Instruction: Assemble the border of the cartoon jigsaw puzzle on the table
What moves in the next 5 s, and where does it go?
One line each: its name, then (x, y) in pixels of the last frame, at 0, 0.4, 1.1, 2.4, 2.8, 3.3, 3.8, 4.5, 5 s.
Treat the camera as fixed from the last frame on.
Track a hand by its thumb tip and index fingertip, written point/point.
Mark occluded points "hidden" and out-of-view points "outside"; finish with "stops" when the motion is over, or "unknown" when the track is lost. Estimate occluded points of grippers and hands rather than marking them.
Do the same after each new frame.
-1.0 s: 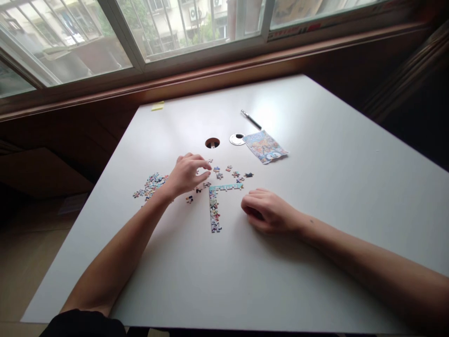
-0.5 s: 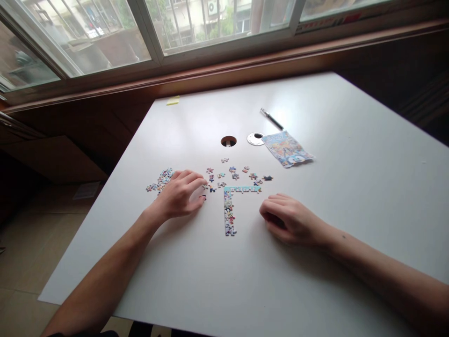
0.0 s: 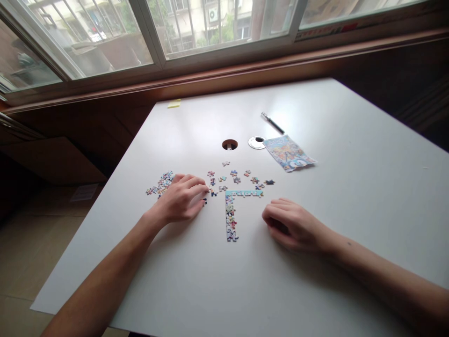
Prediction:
blue edge puzzle piece: hidden hidden (210, 186) (235, 248) (234, 246) (236, 250) (236, 247) stops
left hand: (203, 199)/(210, 194) (202, 200)/(210, 193) (203, 196)/(212, 187) (232, 251)/(229, 249) (231, 248)/(235, 244) (231, 252)/(236, 249) (233, 251)/(233, 250) (233, 248)/(233, 246) (232, 246)/(235, 247)
right hand: (274, 226)/(276, 228) (274, 226)/(276, 229) (274, 226)/(275, 228) (263, 255)/(243, 248) (261, 255)/(238, 243) stops

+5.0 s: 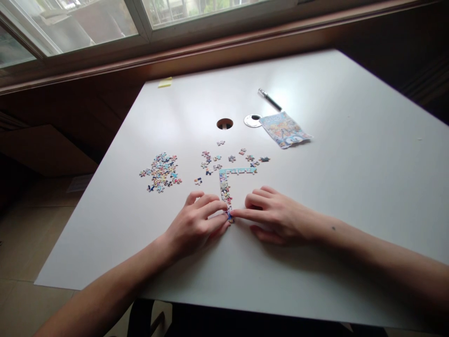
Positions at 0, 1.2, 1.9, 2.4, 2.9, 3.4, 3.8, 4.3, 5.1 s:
left hand: (226, 219)/(228, 220) (227, 223)/(232, 221) (224, 221)/(230, 220) (227, 217)/(231, 185) (231, 221)/(232, 183) (233, 223)/(233, 183) (231, 221)/(232, 183) (208, 205)/(207, 208) (211, 211)/(212, 214)
right hand: (255, 227)/(232, 214) (259, 229)/(233, 215) (278, 165)/(269, 163) (266, 177)/(252, 170) (267, 180)/(252, 172) (267, 180)/(250, 171) (273, 179)/(255, 170) (273, 182)/(263, 179) (273, 182)/(275, 188)

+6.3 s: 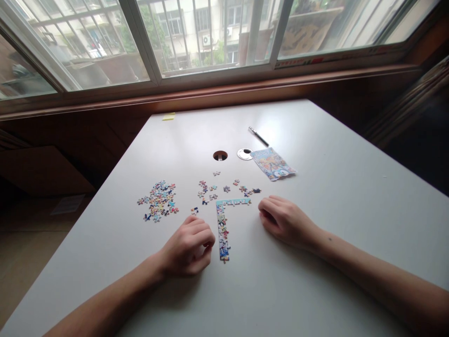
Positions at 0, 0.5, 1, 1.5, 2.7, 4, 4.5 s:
left hand: (206, 248)/(206, 250) (207, 248)/(207, 249) (206, 249)/(206, 251) (204, 249)/(205, 251) (199, 256)/(192, 253) (187, 210)/(189, 208) (202, 175)/(206, 176)

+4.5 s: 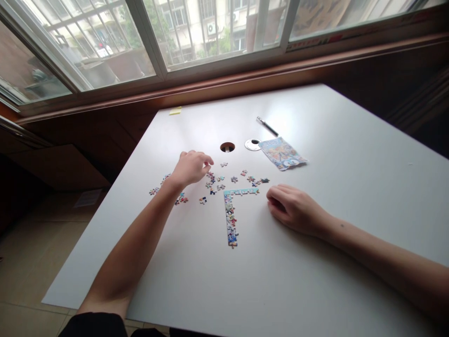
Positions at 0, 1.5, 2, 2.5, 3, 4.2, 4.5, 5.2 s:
blue edge puzzle piece: (232, 242) (232, 242) (232, 242) (232, 242) (232, 242) (232, 237) (232, 236) (233, 232)
multicolored corner puzzle piece: (255, 183) (257, 182) (246, 171) (230, 245) (236, 249) (236, 245) (235, 245) (235, 241)
left hand: (209, 166)/(214, 167) (256, 183)/(258, 183) (245, 177)/(250, 174) (227, 250)/(233, 246) (230, 255)/(238, 248) (228, 244)/(233, 245) (232, 242)/(233, 211) (236, 243)/(234, 199)
right hand: (273, 203)/(277, 207) (274, 203)/(275, 207) (274, 203)/(275, 207) (273, 205)/(275, 210) (262, 262)/(240, 249) (262, 217)/(251, 199) (263, 208)/(253, 191) (263, 208)/(254, 192)

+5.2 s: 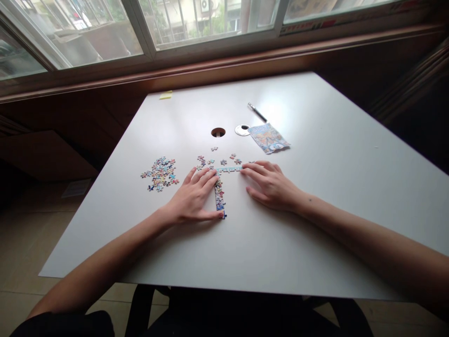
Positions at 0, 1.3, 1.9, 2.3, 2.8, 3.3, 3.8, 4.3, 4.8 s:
dark puzzle piece: (251, 163) (251, 163) (253, 165) (254, 169) (257, 169) (259, 168) (257, 167) (256, 170) (251, 163)
left hand: (223, 217)/(222, 180) (213, 195)/(213, 172) (183, 178)/(189, 174) (193, 182)/(195, 182) (195, 184)/(199, 182) (195, 184)/(199, 184) (201, 189)/(200, 186) (199, 187)/(203, 183) (199, 187)/(204, 183)
right hand: (248, 188)/(241, 174) (264, 169)/(259, 163) (262, 170)/(256, 164) (261, 171)/(254, 168) (261, 171)/(257, 168) (261, 172)/(263, 169) (264, 169)/(264, 171) (264, 171)/(259, 171) (263, 171)/(254, 165)

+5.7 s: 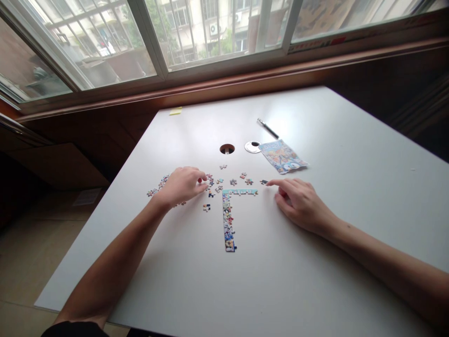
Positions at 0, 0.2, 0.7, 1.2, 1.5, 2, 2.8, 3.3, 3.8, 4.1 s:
light turquoise puzzle piece: (220, 182) (220, 182) (219, 179) (233, 182) (258, 197) (260, 201) (256, 195) stops
left hand: (206, 184)/(205, 185) (206, 186)/(208, 187) (218, 182)/(219, 181) (234, 187)/(239, 181) (259, 199)/(256, 196) (263, 204)/(255, 203) (243, 207)/(258, 200) (242, 207)/(257, 201) (243, 208)/(258, 201) (246, 209)/(259, 200)
right hand: (278, 194)/(268, 187) (278, 195)/(269, 186) (278, 194)/(269, 187) (278, 194)/(270, 188) (266, 206)/(267, 199) (267, 206)/(266, 204) (262, 196)/(260, 197) (264, 199)/(259, 198) (266, 200)/(259, 199) (267, 203)/(254, 199)

